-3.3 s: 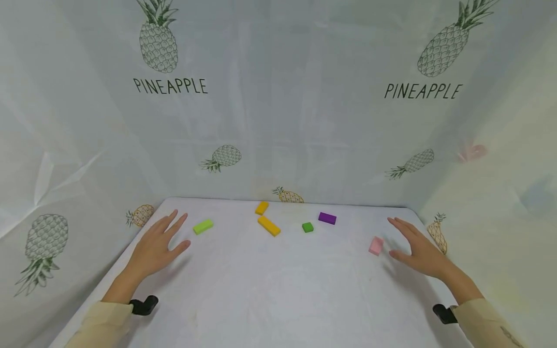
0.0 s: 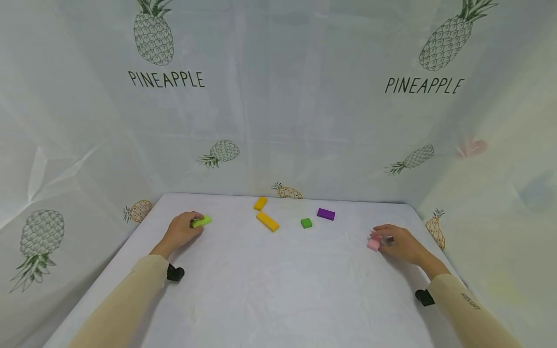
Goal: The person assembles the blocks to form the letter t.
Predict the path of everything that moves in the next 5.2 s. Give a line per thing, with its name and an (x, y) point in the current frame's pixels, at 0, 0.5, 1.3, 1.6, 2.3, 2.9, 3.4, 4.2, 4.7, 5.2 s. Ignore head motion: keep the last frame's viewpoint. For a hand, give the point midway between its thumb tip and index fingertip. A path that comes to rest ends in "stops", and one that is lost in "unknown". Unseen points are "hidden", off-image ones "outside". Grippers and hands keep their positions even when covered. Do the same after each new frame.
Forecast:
lime green rectangular block: (202, 221) (202, 222) (201, 222) (202, 222) (216, 223) (228, 227) (235, 228) (244, 230) (251, 233) (261, 236)
left hand: (200, 225) (199, 225) (199, 225) (200, 225) (215, 227) (226, 231) (234, 232) (244, 234) (251, 238) (261, 241)

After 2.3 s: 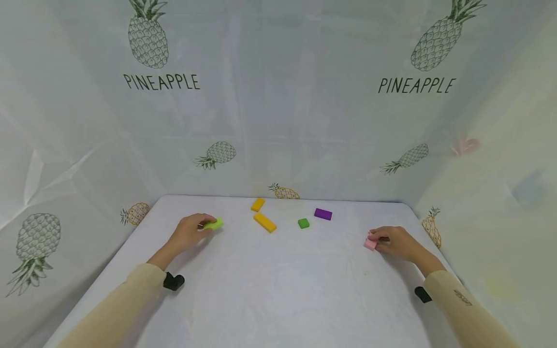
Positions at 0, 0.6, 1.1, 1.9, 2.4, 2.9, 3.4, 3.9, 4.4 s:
lime green rectangular block: (213, 224) (225, 228) (232, 229) (241, 231) (248, 234) (258, 236) (264, 239) (270, 240) (275, 243)
left hand: (212, 228) (223, 232) (231, 233) (241, 235) (248, 239) (258, 242) (265, 245) (271, 246) (277, 249)

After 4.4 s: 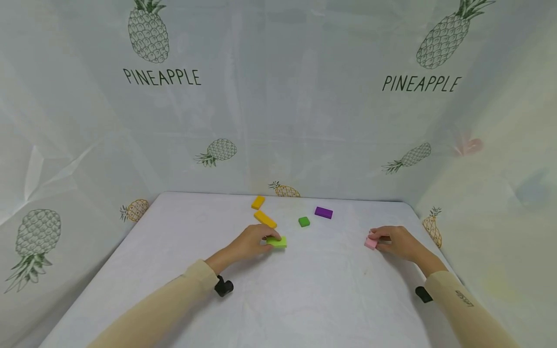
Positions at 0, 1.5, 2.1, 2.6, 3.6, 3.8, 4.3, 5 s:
lime green rectangular block: (276, 242) (285, 248) stops
left hand: (277, 247) (288, 253) stops

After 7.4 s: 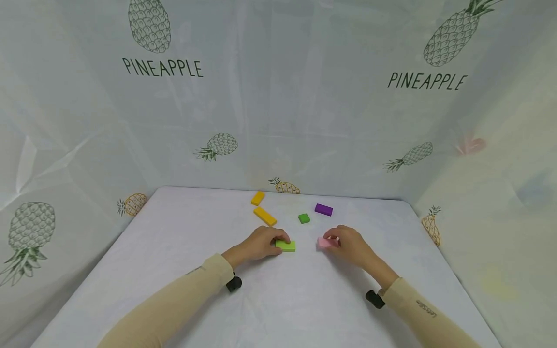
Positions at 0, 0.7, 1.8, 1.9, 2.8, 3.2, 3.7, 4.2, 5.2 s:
pink rectangular block: (326, 243) (319, 243) (310, 246) (309, 246) stops
right hand: (328, 246) (320, 247) (309, 251) (308, 251) (304, 251) (303, 251) (303, 251) (305, 250) (308, 250)

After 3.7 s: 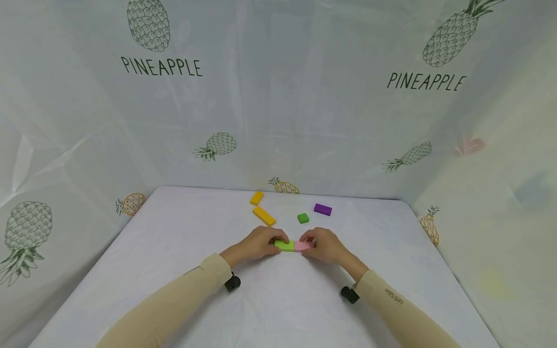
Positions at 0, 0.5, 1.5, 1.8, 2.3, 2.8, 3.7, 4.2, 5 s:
left hand: (286, 250) (286, 250) (287, 251) (286, 251) (287, 250) (280, 228) (259, 198) stops

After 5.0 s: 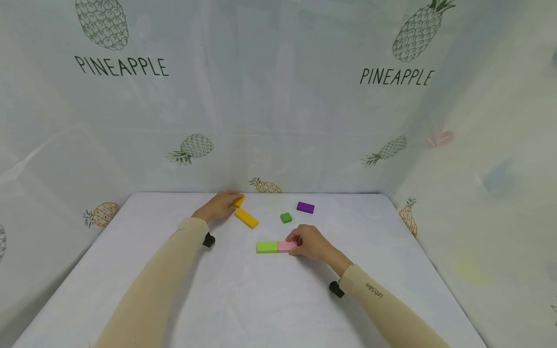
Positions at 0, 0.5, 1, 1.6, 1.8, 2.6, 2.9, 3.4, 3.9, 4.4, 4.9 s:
short yellow block: (238, 200) (235, 202) (233, 203) (231, 203) (232, 204) (247, 208) (251, 210) (256, 215) (260, 219) (264, 221) (266, 225)
left hand: (238, 203) (235, 202) (233, 204) (231, 205) (232, 205) (247, 210) (251, 213) (257, 218) (261, 221) (265, 223) (268, 227)

